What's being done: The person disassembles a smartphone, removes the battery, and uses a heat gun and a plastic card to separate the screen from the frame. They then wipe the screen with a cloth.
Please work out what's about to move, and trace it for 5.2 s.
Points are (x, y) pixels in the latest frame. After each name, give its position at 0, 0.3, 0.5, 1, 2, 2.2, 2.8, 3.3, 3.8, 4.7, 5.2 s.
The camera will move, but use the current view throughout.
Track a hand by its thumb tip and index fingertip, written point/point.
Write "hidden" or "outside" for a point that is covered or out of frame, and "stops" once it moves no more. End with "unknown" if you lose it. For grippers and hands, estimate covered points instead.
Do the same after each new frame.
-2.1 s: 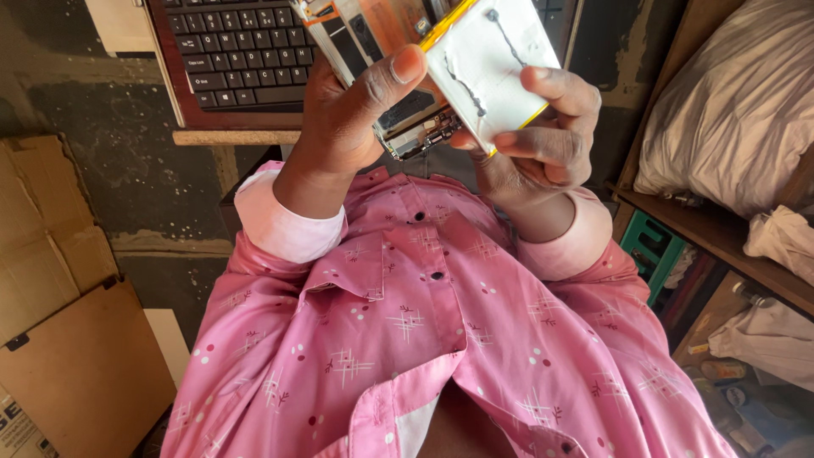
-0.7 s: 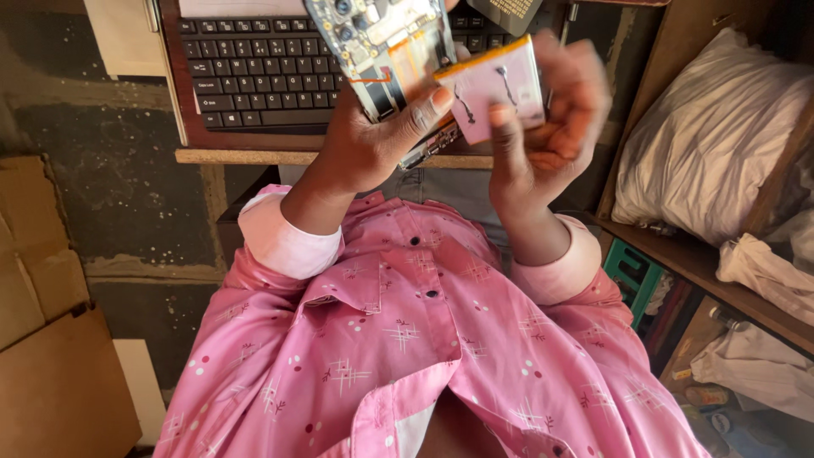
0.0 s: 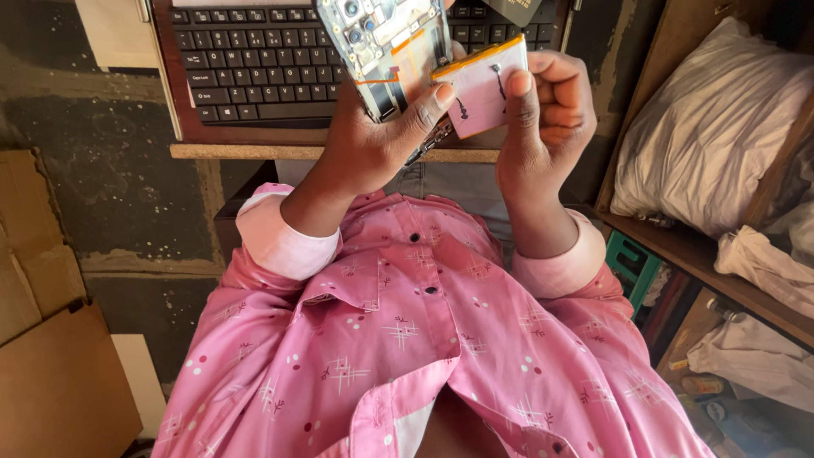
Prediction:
smartphone with cracked screen: (397, 53) (398, 54) (392, 59) (391, 59) (416, 56) (416, 57) (407, 50) (407, 51) (391, 53) (379, 55) (382, 49)
silver phone battery with yellow edge: (483, 87) (485, 97) (558, 60) outside hidden hidden hidden hidden hidden hidden hidden
translucent adhesive film: hidden hidden (411, 71) (409, 79) (432, 67) (425, 72) (415, 78) (411, 99) (405, 110) (394, 115) (416, 111)
left hand: (447, 91)/(435, 26) (446, 94)/(445, 39) (424, 88)/(436, 9) (291, 67)/(441, 4) (355, 22)/(455, 13) (345, 25)/(445, 23) (342, 16)/(430, 31) (335, 6)/(438, 34) outside/(418, 35) (287, 61)/(416, 17) (287, 47)/(418, 21)
right hand: (516, 77)/(522, 70) (506, 78)/(514, 66) (578, 40)/(580, 32) outside (457, 40)/(463, 35) (446, 68)/(449, 70) (409, 112)/(455, 71) (409, 120)/(403, 118) (400, 146)/(396, 141) (382, 151)/(388, 126) (403, 101)/(400, 77)

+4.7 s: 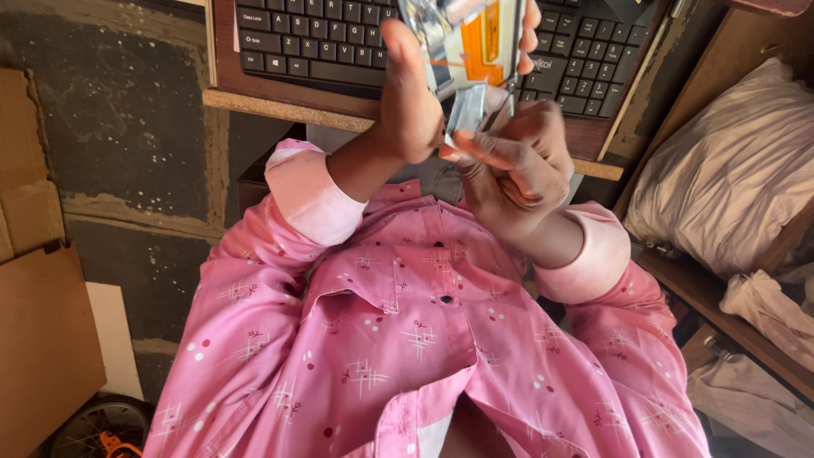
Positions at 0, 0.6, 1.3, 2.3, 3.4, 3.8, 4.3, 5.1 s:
smartphone with cracked screen: (471, 45) (479, 39) hidden (363, 8) outside (441, 6) (512, 25) (514, 45)
translucent adhesive film: (473, 112) (491, 112) (421, 248) outside hidden hidden hidden hidden
left hand: (376, 28)/(516, 14) (384, 13)/(519, 18) unknown
right hand: (445, 145)/(469, 123) (477, 98)/(490, 74) (412, 216)/(415, 200) outside outside (496, 63)/(515, 56) (512, 62)/(539, 44) (493, 57)/(520, 43)

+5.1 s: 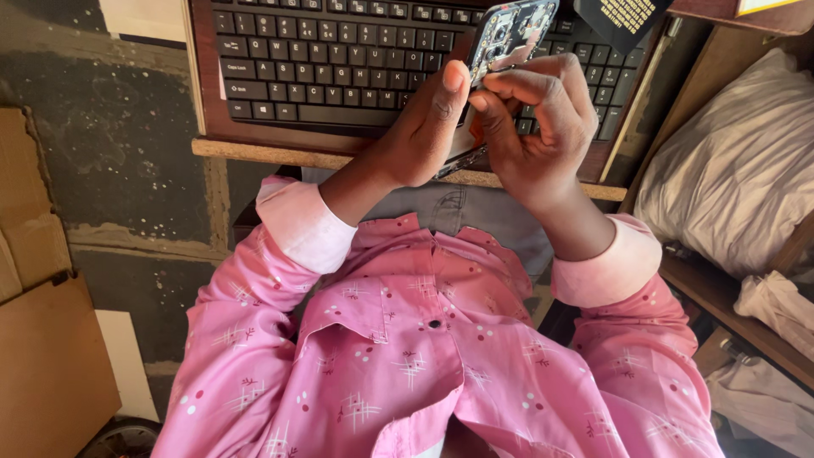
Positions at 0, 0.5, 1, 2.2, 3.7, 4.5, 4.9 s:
smartphone with cracked screen: (493, 70) (489, 68) (458, 75) (469, 70) (490, 37) (519, 12) (542, 0)
left hand: (456, 69)/(489, 94) (455, 73)/(482, 66) (390, 23)/(498, 33) (449, 65)/(469, 10) (501, 116)/outside (460, 29)/outside (454, 23)/(449, 38)
right hand: (469, 93)/(494, 80) (486, 91)/(500, 95) (464, 141)/(480, 164) (437, 140)/(466, 98) (499, 163)/(504, 98) (576, 83)/(548, 47) (594, 46)/(569, 17)

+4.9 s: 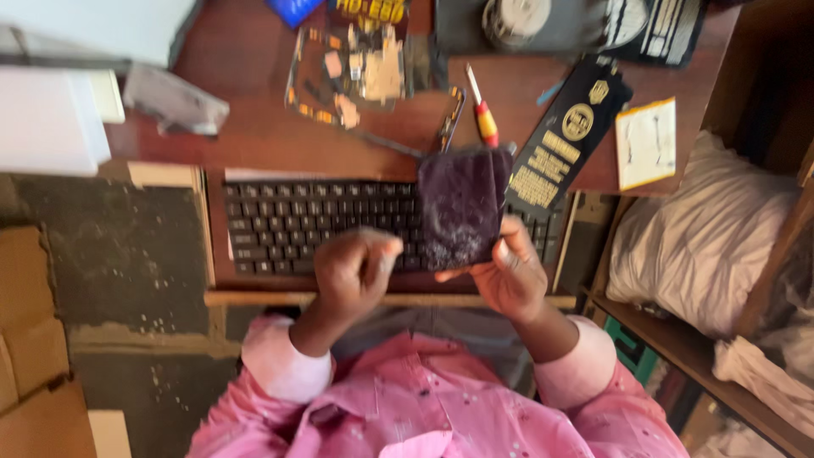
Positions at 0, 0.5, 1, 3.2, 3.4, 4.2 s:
smartphone with cracked screen: (462, 206) (436, 253) (395, 337) (342, 332) (345, 330) (406, 362)
blue bottle with needle nozzle: (293, 8) hidden hidden hidden outside outside
left hand: (391, 237)/(390, 241) (361, 237)/(423, 216) (328, 362)/(442, 359) (292, 342)/(378, 293) (300, 335)/(385, 302) (376, 343)/(443, 343)
right hand: (503, 242)/(483, 219) (484, 299)/(461, 270) (445, 344)/(423, 320) unknown

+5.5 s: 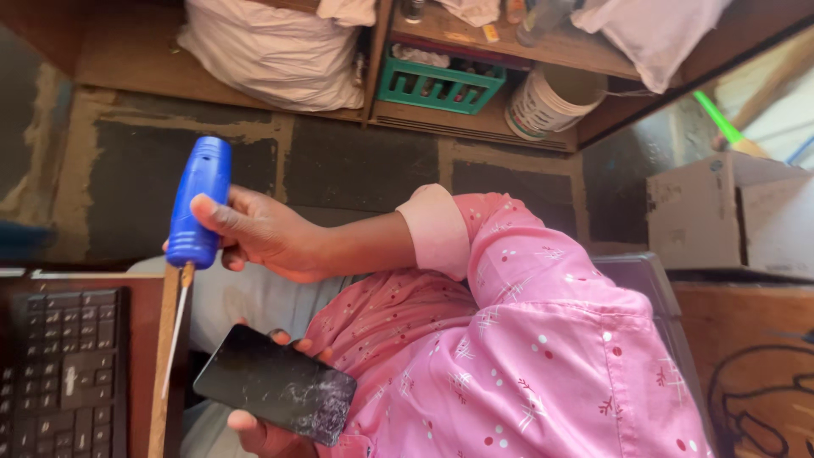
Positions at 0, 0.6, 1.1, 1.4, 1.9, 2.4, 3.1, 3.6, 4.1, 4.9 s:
smartphone with cracked screen: (276, 384) (241, 424) (234, 403) (232, 403) (234, 408) (234, 405) (232, 390) (243, 388) (299, 360) (336, 392)
blue bottle with needle nozzle: (200, 204) (189, 210) (301, 193) (316, 215) (314, 232) (328, 226) (331, 228) (333, 237) (372, 263) (282, 292)
left hand: (229, 421)/(243, 329) outside/(172, 371) (160, 453)/(195, 348) outside/(199, 352) outside/(202, 360) outside/(214, 357) (227, 456)/(224, 357) (235, 448)/(233, 353) (241, 417)/(268, 349) (278, 413)/(328, 350)
right hand: (205, 199)/(188, 217) (186, 243)/(159, 208) (346, 195)/(294, 176) (358, 228)/(301, 194) (352, 252)/(288, 214) (360, 249)/(303, 206) (371, 241)/(307, 212) (371, 251)/(312, 222) (334, 343)/(289, 290) (311, 354)/(268, 320)

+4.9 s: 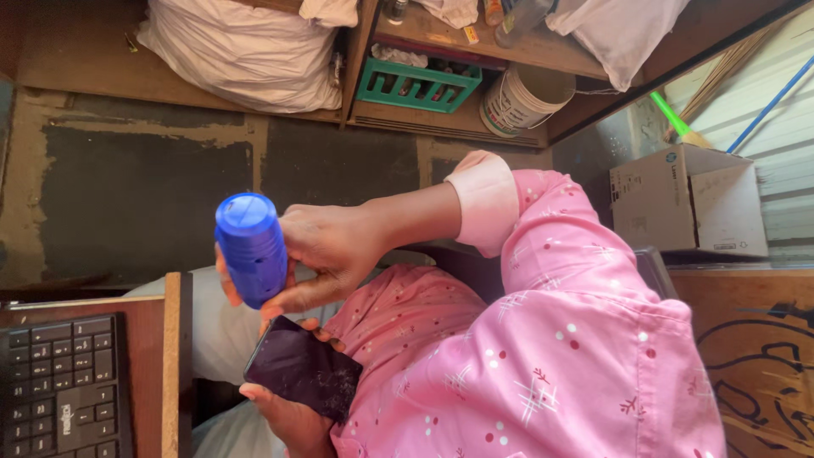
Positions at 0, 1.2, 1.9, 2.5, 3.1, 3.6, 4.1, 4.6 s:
smartphone with cracked screen: (303, 369) (83, 435) (115, 427) (136, 427) (134, 428) (110, 427) (103, 427) (123, 419)
blue bottle with needle nozzle: (252, 249) (215, 244) (184, 164) hidden hidden (299, 277) (186, 227) (115, 188)
left hand: (239, 386)/(297, 325) outside/(54, 393) outside/(103, 377) outside/(130, 377) outside/(128, 382) outside/(102, 385) outside/(86, 385) outside/(109, 379)
right hand: (278, 318)/(234, 278) (206, 281)/(157, 207) (220, 152)/(171, 170) (212, 115)/(187, 167) (217, 141)/(173, 151) (241, 314)/(151, 276) (186, 300)/(117, 191) (143, 239)/(83, 165)

